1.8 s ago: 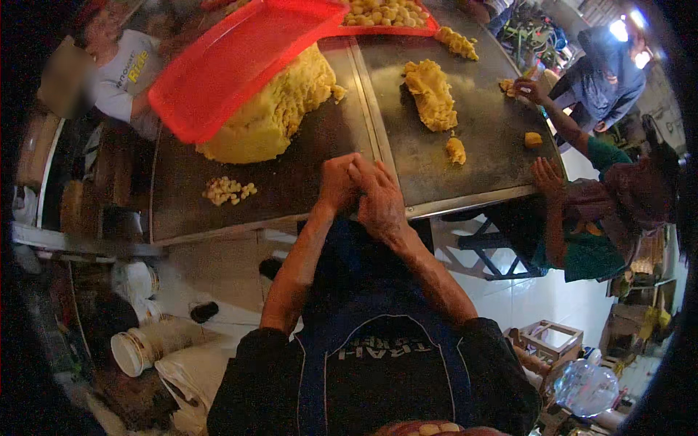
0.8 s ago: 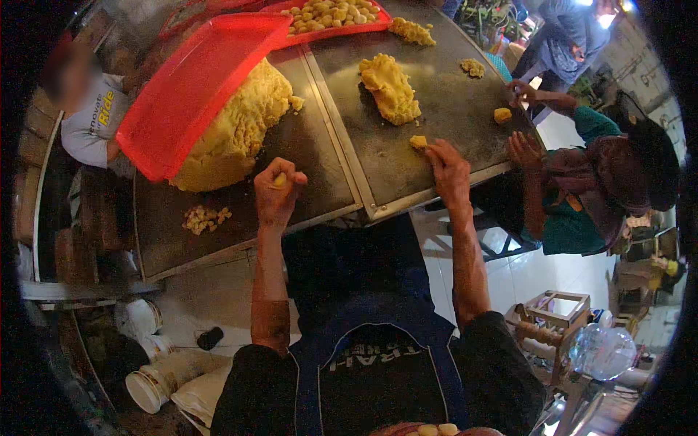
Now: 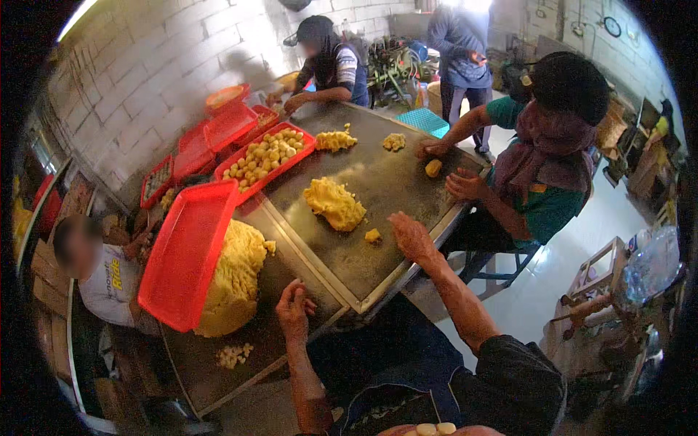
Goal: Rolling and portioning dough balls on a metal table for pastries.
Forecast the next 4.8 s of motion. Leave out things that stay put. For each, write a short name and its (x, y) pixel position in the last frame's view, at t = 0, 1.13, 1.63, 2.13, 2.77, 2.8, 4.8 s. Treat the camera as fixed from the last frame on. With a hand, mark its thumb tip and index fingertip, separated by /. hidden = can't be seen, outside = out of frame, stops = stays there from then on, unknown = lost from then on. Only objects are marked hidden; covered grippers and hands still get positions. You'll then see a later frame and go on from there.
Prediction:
small yellow dough ball: hidden (319, 295) (301, 305) (281, 315) (377, 131) (355, 129) hidden
left hand: (295, 288)/(307, 293) (312, 272)/(308, 269) (309, 302)/(277, 291) (287, 310)/(275, 299) (412, 145)/(395, 114) (381, 141)/(354, 118) (368, 213)/(353, 198)
right hand: (395, 231)/(390, 220) (402, 221)/(401, 211) (341, 289)/(327, 279) (335, 274)/(325, 269) (384, 234)/(384, 223) stops

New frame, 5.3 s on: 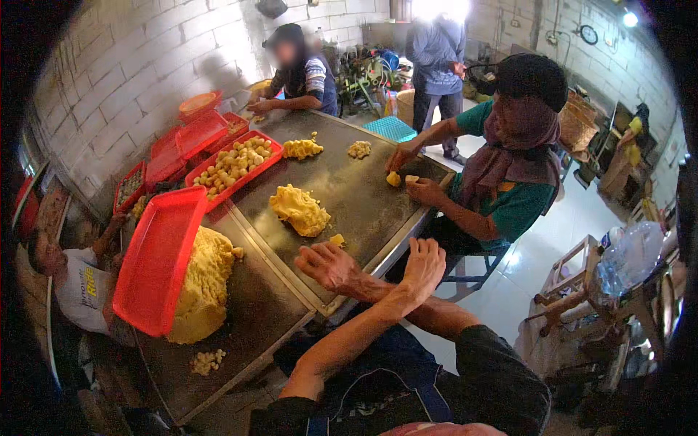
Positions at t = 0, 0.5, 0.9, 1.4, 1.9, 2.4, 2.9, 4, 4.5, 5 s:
small yellow dough ball: hidden hidden hidden (366, 223) (372, 222) hidden hidden hidden (573, 241) (478, 240)
left hand: (436, 262)/(431, 247) (359, 284)/(353, 263) (247, 344)/(237, 343) (223, 358)/(222, 359) (223, 346)/(220, 346) (208, 357)/(204, 349) (245, 329)/(242, 327) (280, 314)/(270, 317) (283, 312)/(272, 317) (289, 316)/(279, 319)
right hand: (315, 270)/(300, 261) (360, 228)/(356, 224) (372, 215)/(372, 206) (368, 224)/(370, 216) (362, 223)/(365, 210) (228, 329)/(199, 310) (329, 230)/(322, 217) (422, 176)/(425, 148) (558, 241)/(576, 224) (524, 243)/(531, 233)

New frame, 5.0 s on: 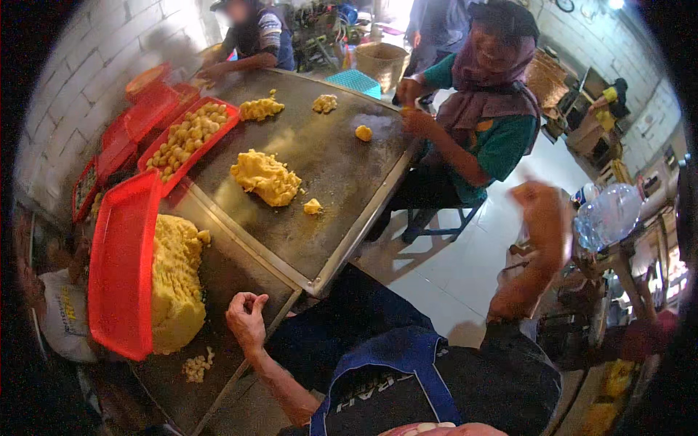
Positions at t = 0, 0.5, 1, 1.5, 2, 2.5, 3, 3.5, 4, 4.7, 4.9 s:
small yellow dough ball: (465, 194) (362, 193) (507, 133) (339, 181) (343, 172) (297, 228) (255, 297) (257, 285) (264, 281) (262, 273) (262, 270)
left hand: (264, 295)/(255, 300) (261, 279)/(253, 284) (261, 294)/(251, 298) (234, 265)/(224, 265) (235, 259)/(227, 254) (237, 299)/(228, 294) (250, 303)/(243, 294) (269, 277)/(266, 274) (277, 270)/(267, 271) (268, 262)/(267, 262) (278, 263)/(268, 263)
right hand: (513, 197)/(518, 186) (357, 199)/(355, 186) (504, 137)/(515, 125) (332, 185)/(336, 168) (335, 177)/(341, 163) (302, 233)/(297, 218) (256, 297)/(251, 287) (266, 293)/(249, 281) (270, 283)/(251, 268) (264, 277)/(249, 252) (268, 250)/(259, 225)

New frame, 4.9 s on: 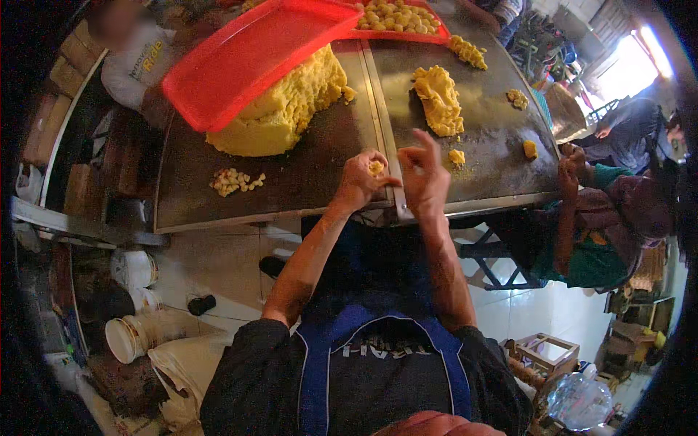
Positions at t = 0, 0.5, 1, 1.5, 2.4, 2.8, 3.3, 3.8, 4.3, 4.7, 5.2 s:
small yellow dough ball: (376, 167) (374, 167) (371, 167) (359, 167) (336, 166) hidden hidden hidden (364, 160) stops
left hand: (396, 174)/(386, 166) (396, 166)/(387, 166) (394, 175)/(380, 158) (378, 162)/(367, 162) (361, 163)/(348, 168) (347, 153)/(338, 174) (346, 149)/(347, 160) (386, 51)/(369, 82) (378, 159)/(372, 157) (361, 161)/(367, 150) (361, 156)/(355, 156)
right hand: (403, 158)/(416, 134) (392, 169)/(397, 132) (457, 155)/(471, 137) (449, 116)/(447, 111) (438, 158)/(447, 149) (447, 157)/(442, 151) (434, 154)/(432, 147) (435, 163)/(435, 153) stops

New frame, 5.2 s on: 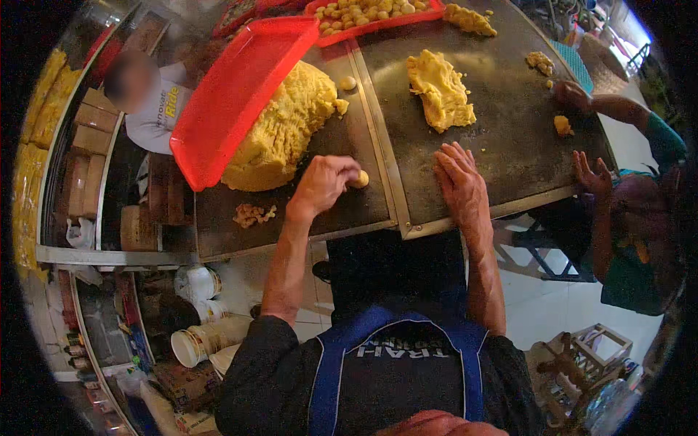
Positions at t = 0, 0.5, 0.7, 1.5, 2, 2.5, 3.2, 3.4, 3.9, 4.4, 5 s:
small pale yellow dough ball: (348, 83) (348, 83) (348, 83) (335, 63) hidden hidden hidden hidden hidden hidden hidden
left hand: (360, 173)/(356, 173) (337, 163)/(307, 149) (372, 171)/(332, 141) (339, 79)/(338, 74) (358, 24)/(355, 19) (437, 33)/(429, 16) (274, 209)/(271, 210) (280, 209)/(274, 204) (276, 199)/(274, 195) (308, 195)/(304, 188) (320, 189)/(319, 181)
right hand: (441, 168)/(440, 153) (444, 170)/(440, 155) (447, 171)/(444, 157) (441, 177)/(433, 159) (446, 182)/(440, 164) (453, 174)/(445, 151) (459, 171)/(461, 145) (472, 161)/(463, 146) (474, 163)/(472, 148) (483, 165)/(471, 149) (492, 158)/(494, 143)

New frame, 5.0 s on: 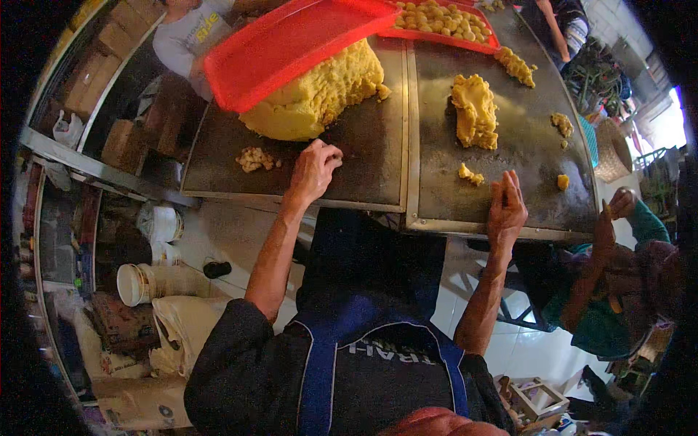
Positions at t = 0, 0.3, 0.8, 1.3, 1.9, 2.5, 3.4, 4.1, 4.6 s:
small yellow dough piece: hidden hidden hidden (504, 193) (440, 190) (374, 168) (388, 180) (395, 172) (390, 170)
left hand: (336, 158)/(337, 152) (323, 144)/(326, 138) (374, 169)/(371, 165) (403, 145)/(400, 135) (363, 138)/(361, 130) (367, 175)/(366, 159) (406, 182)/(409, 174) (418, 178)/(409, 171) (410, 167)/(406, 168)
right hand: (500, 185)/(506, 173) (493, 188)/(500, 174) (417, 182)/(415, 167) (498, 193)/(507, 183) (434, 201)/(444, 184) (378, 176)/(383, 165) (390, 187)/(397, 163) (403, 184)/(412, 149) (398, 181)/(405, 152)

